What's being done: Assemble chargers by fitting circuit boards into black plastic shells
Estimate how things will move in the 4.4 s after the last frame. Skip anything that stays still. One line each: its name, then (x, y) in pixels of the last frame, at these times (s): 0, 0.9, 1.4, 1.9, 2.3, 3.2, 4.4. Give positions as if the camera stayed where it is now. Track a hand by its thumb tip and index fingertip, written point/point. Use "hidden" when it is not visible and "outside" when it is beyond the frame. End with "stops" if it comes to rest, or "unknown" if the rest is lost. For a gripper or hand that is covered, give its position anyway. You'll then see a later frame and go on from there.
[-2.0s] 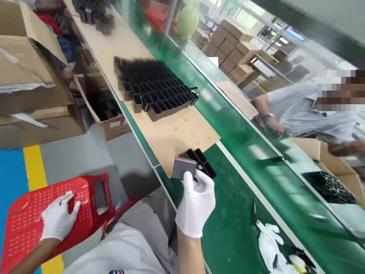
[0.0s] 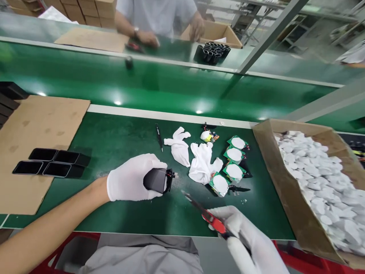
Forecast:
black plastic charger shell: (155, 180) (157, 185) (161, 193) (155, 174) (154, 175) (154, 175) (154, 172)
red and black pliers: (253, 196) (193, 196) (199, 201) (206, 199) (213, 197) (288, 221) hidden
green circuit board with white pad and plug: (170, 179) (170, 182) (176, 186) (178, 181) (180, 177) (182, 183) (182, 183)
green circuit board with white pad and plug: (234, 172) (234, 172) (234, 172) (234, 172) (234, 172) (234, 172) (251, 179)
left hand: (159, 188)/(168, 170) (153, 186)/(167, 173) (163, 200)/(171, 179) (156, 179)/(158, 156) (159, 185)/(162, 163) (158, 184)/(161, 167) (152, 182)/(156, 156)

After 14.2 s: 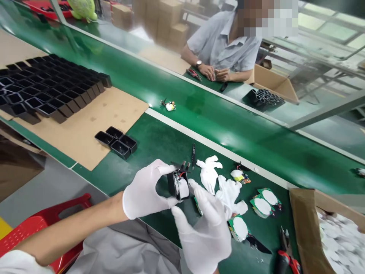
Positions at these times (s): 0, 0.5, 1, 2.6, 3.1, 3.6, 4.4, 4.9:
black plastic charger shell: (177, 185) (148, 173) (166, 162) (137, 180) (169, 172) (154, 166) (125, 111) (120, 111)
green circuit board with white pad and plug: (182, 187) (156, 166) (167, 159) (150, 168) hidden hidden (127, 105) (121, 107)
circuit board with yellow transformer: (170, 106) (170, 106) (162, 98) (107, 109) stops
left hand: (174, 189)/(176, 170) (147, 180)/(147, 161) (164, 97)/(163, 91) (147, 184)/(131, 160) (151, 185)/(137, 160) (132, 183)/(113, 161) (110, 155)/(104, 143) (74, 125)/(75, 123)
right hand: (176, 200)/(195, 185) (160, 177)/(156, 165) (168, 169)/(168, 160) (151, 180)/(156, 167) (174, 170)/(153, 167) (156, 176)/(165, 160) (129, 111)/(126, 108) (124, 111)/(120, 108)

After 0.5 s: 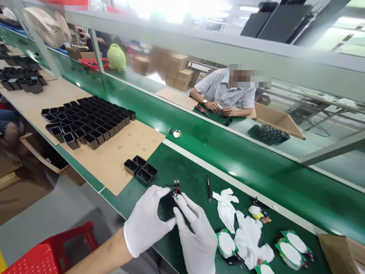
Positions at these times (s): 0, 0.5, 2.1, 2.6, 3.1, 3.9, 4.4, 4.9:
black plastic charger shell: (169, 204) (182, 194) (164, 211) (190, 205) (175, 198) (146, 142) (142, 142) (148, 133)
green circuit board with white pad and plug: (177, 198) (183, 191) (175, 201) hidden hidden (148, 138) (143, 139) (151, 132)
circuit board with yellow transformer: (177, 133) (174, 131) (129, 139) stops
left hand: (167, 211)/(170, 193) (179, 133)/(177, 127) (172, 216)/(162, 192) (174, 217)/(165, 192) (160, 214)/(148, 192) (133, 183)/(130, 172) (111, 156)/(111, 154) (153, 139)/(152, 129)
right hand: (180, 209)/(178, 197) (185, 202)/(184, 192) (175, 212)/(179, 200) (194, 204)/(175, 198) (177, 208)/(185, 192) (149, 143)/(147, 140) (145, 142)/(142, 140) (155, 129)/(160, 119)

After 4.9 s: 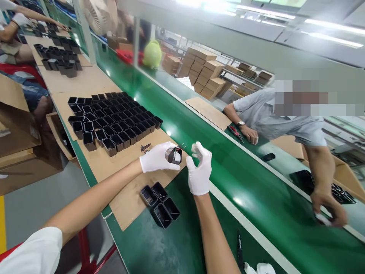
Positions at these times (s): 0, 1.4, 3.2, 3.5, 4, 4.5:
black plastic charger shell: (174, 156) (170, 154) (173, 155) (172, 154) outside outside
green circuit board with white pad and plug: (177, 156) hidden hidden hidden outside outside
left hand: (179, 167)/(180, 153) (169, 155)/(173, 146) (178, 162)/(178, 145) (175, 160)/(172, 149) outside/(201, 254) outside
right hand: (185, 156)/(193, 143) (174, 155)/(174, 151) unknown

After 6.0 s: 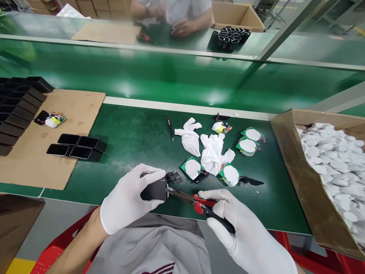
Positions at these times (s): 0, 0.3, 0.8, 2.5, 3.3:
black plastic charger shell: (154, 190) (156, 191) (159, 190) (161, 184) (158, 179)
red and black pliers: (201, 204) (204, 207) (202, 205) hidden (284, 185)
green circuit board with white pad and plug: (168, 186) (170, 188) (173, 188) hidden (207, 148)
left hand: (156, 193)/(165, 173) (157, 195)/(168, 175) (156, 193)/(170, 177) (160, 189)/(164, 171) (157, 185)/(158, 164)
right hand: (209, 212)/(212, 222) (212, 211)/(220, 225) (205, 211)/(201, 199) unknown

